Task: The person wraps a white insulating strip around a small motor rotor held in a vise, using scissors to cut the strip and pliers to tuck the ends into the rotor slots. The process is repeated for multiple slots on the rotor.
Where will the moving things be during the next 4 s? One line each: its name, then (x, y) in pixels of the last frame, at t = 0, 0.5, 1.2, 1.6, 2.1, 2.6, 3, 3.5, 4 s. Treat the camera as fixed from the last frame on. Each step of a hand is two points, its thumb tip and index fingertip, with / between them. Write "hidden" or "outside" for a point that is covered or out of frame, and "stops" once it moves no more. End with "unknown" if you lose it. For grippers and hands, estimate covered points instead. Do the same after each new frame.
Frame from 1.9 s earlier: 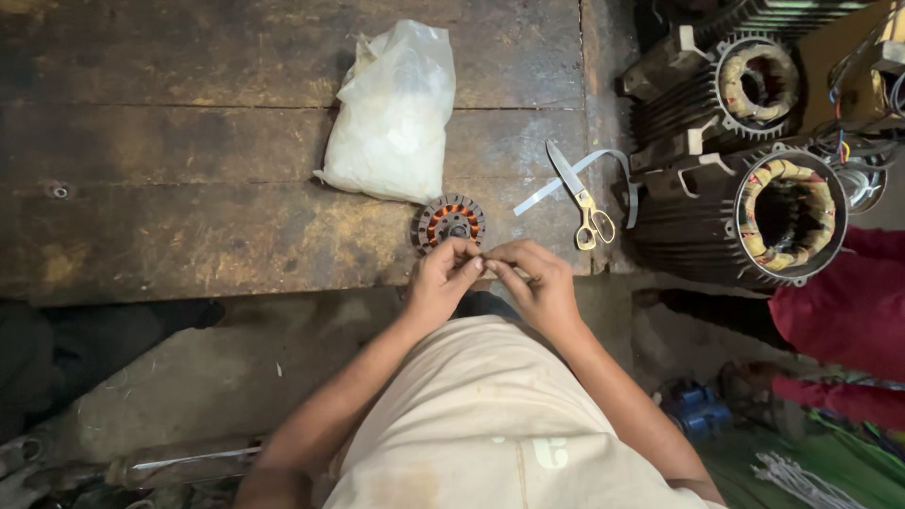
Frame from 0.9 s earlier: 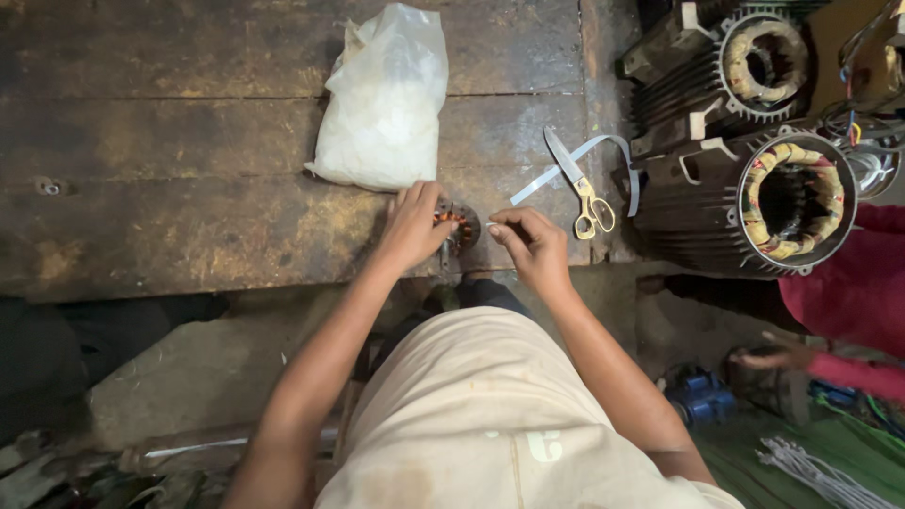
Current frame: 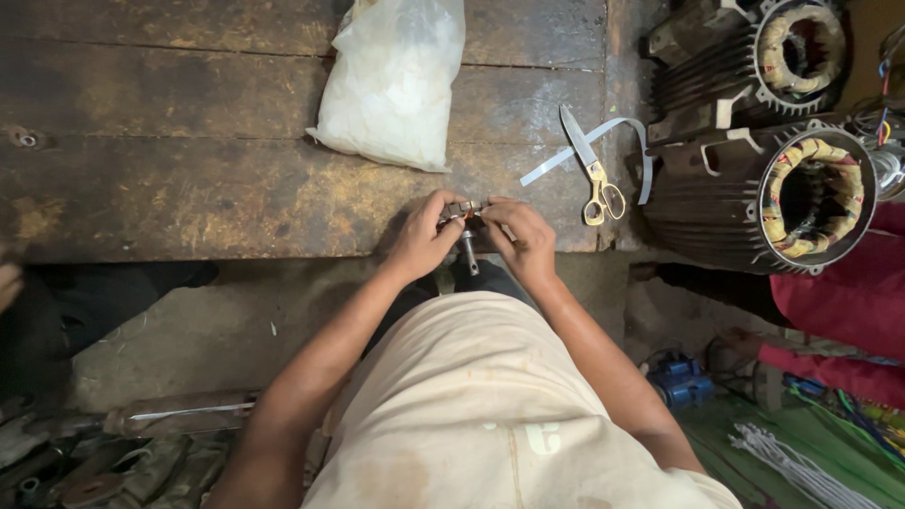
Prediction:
right hand: (489, 224)/(489, 214) (488, 227)/(486, 221) (478, 224)/(479, 211) (479, 224)/(473, 211) (479, 226)/(475, 214) (475, 227)/(485, 216) stops

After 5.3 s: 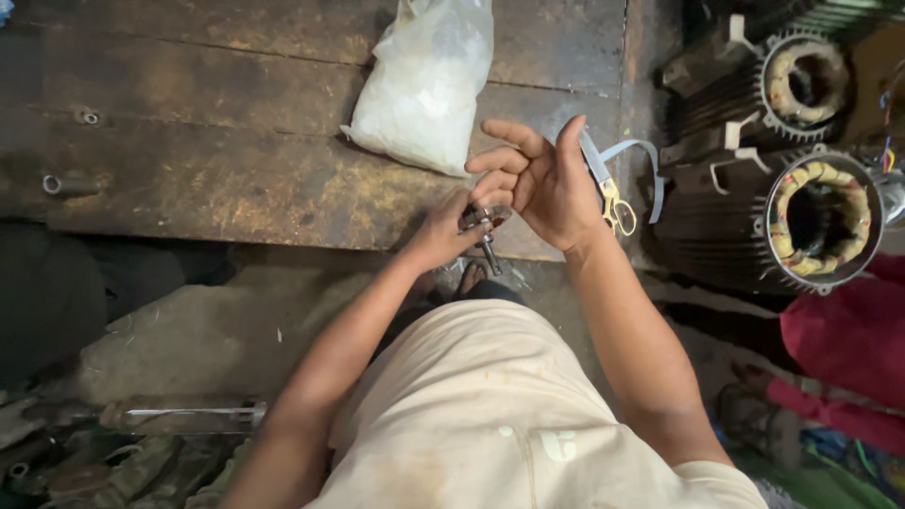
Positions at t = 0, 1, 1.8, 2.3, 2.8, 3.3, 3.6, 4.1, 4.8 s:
small copper-wound motor rotor: (481, 219) (492, 220) (487, 209) (486, 209) (490, 221) (493, 213) stops
teal-handled long-nose pliers: hidden hidden hidden hidden hidden hidden hidden (418, 44) outside
left hand: (486, 227)/(475, 203) (501, 226)/(486, 211) (480, 220)/(475, 196) (483, 219)/(477, 193) (498, 227)/(487, 209) (501, 218)/(491, 198) (502, 218)/(493, 196) (503, 217)/(493, 195) (506, 216)/(494, 187)
right hand: (580, 126)/(492, 135) (522, 215)/(516, 205) (503, 224)/(503, 217) (502, 219)/(506, 211) (525, 237)/(526, 220) (568, 203)/(570, 183) (558, 152)/(560, 122) (441, 78)/(457, 8) outside

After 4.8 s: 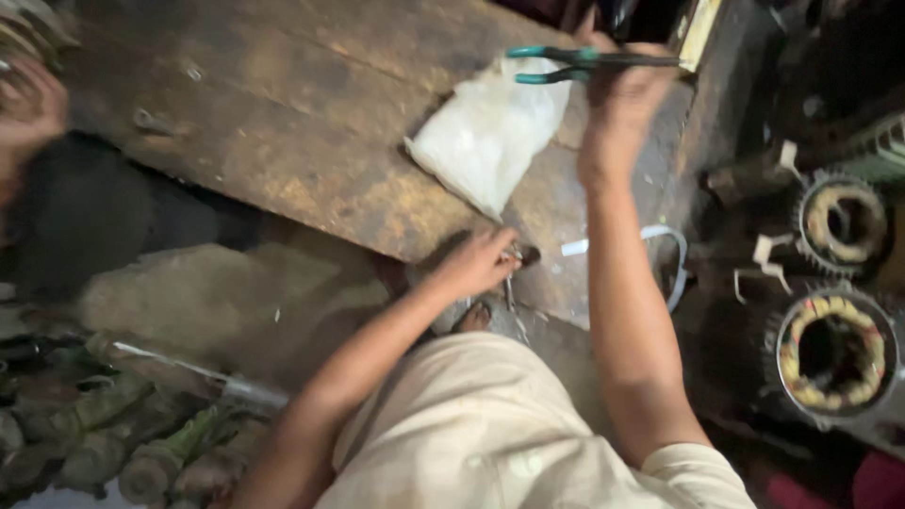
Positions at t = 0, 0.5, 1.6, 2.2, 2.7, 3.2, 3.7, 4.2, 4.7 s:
small copper-wound motor rotor: (511, 256) (504, 249) (499, 249) (498, 252) (490, 248) (483, 254) (478, 254) (479, 254) (505, 249)
teal-handled long-nose pliers: (591, 61) (571, 302) (513, 274) (563, 255) stops
left hand: (516, 264)/(514, 235) (516, 254)/(497, 229) (505, 251)/(489, 228) (506, 258)/(490, 233) (484, 256)/(486, 227) (480, 261)/(479, 237) (470, 261)/(470, 242) (475, 269)/(468, 238) (504, 257)/(502, 221)
right hand: (647, 72)/(626, 57) (571, 321)/(573, 273) (520, 300)/(529, 285) (549, 278)/(556, 257) (504, 263)/(503, 250) (514, 265)/(513, 254) (495, 265)/(495, 256) (505, 266)/(506, 260) (526, 265)/(525, 254)

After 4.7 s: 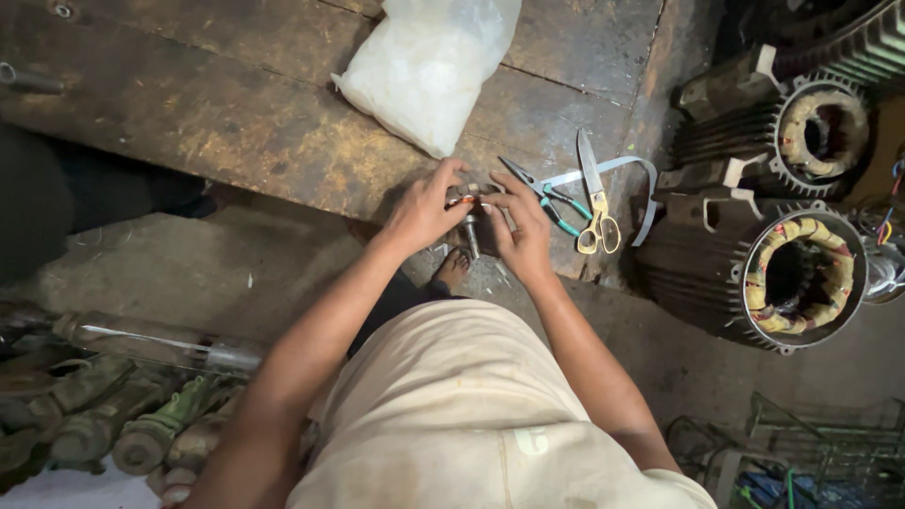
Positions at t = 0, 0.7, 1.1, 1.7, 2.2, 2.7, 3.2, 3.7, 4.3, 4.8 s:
left hand: (468, 204)/(462, 165) (481, 202)/(479, 181) (475, 210)/(477, 188) (471, 209)/(474, 195) (476, 206)/(470, 187) (478, 203)/(478, 183) stops

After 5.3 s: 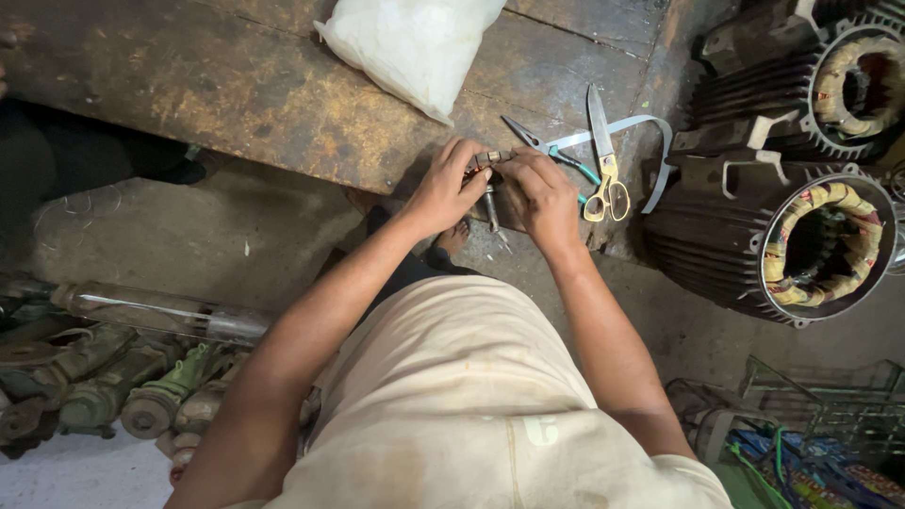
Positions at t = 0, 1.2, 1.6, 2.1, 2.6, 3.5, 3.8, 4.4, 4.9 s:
small copper-wound motor rotor: (486, 164) (481, 170) (481, 170) (487, 202) (480, 178) (479, 178) (479, 181) (479, 159) (468, 153)
left hand: (484, 175)/(484, 154) (478, 176)/(475, 155) (478, 179)/(474, 157) (471, 230)/(474, 197) (478, 189)/(478, 164) (474, 187)/(478, 164) (473, 188)/(477, 167) (468, 158)/(464, 140) (461, 119)/(458, 94)
right hand: (504, 182)/(502, 165) (490, 178)/(500, 163) (489, 180)/(502, 163) (507, 216)/(520, 201) (500, 188)/(507, 176) (496, 196)/(495, 186) (499, 194)/(493, 186) (495, 181)/(494, 161) (610, 209)/(624, 190)

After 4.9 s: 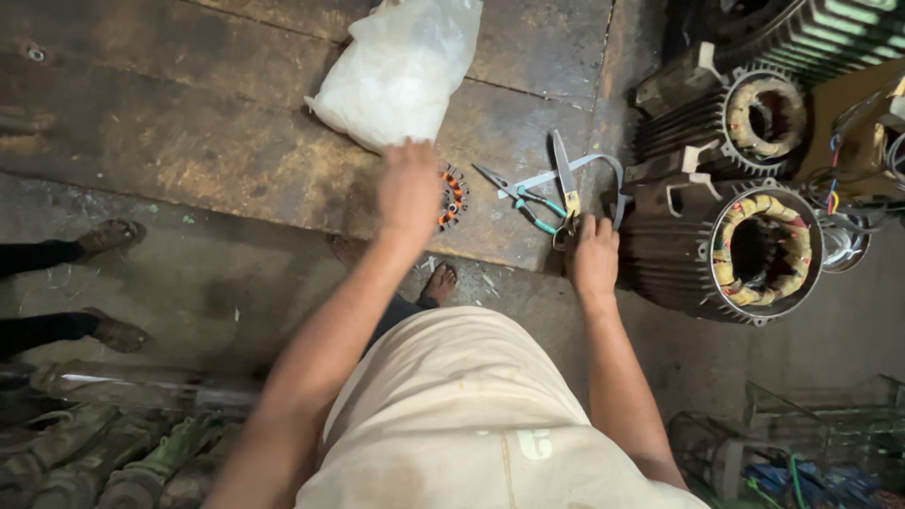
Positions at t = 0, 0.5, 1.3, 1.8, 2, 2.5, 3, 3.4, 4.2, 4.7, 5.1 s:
gold-handled scissors: (570, 198) (571, 216) (526, 245) (522, 227) (518, 224) (519, 226) (564, 211) stops
small white insulation piece: hidden hidden hidden hidden hidden hidden (515, 240) (484, 257) (508, 256) (499, 250) (491, 259)
left hand: (427, 168)/(423, 147) (507, 200)/(512, 186) (507, 169)/(512, 164) (511, 175)/(512, 167) (510, 172)/(510, 166) (511, 170)/(510, 165) (508, 245)/(508, 238) (481, 255)/(482, 247) (498, 254)/(501, 251) (492, 259)/(487, 253) (487, 267)/(479, 256)
right hand: (574, 237)/(584, 219) (568, 245)/(569, 250) (522, 283)/(528, 295) (515, 255)/(510, 276) (510, 254)/(509, 275) (507, 257)/(515, 278) (531, 244)/(530, 230) (491, 261)/(497, 252) (505, 270)/(513, 257) (509, 257)/(512, 247) (499, 261)/(503, 244)

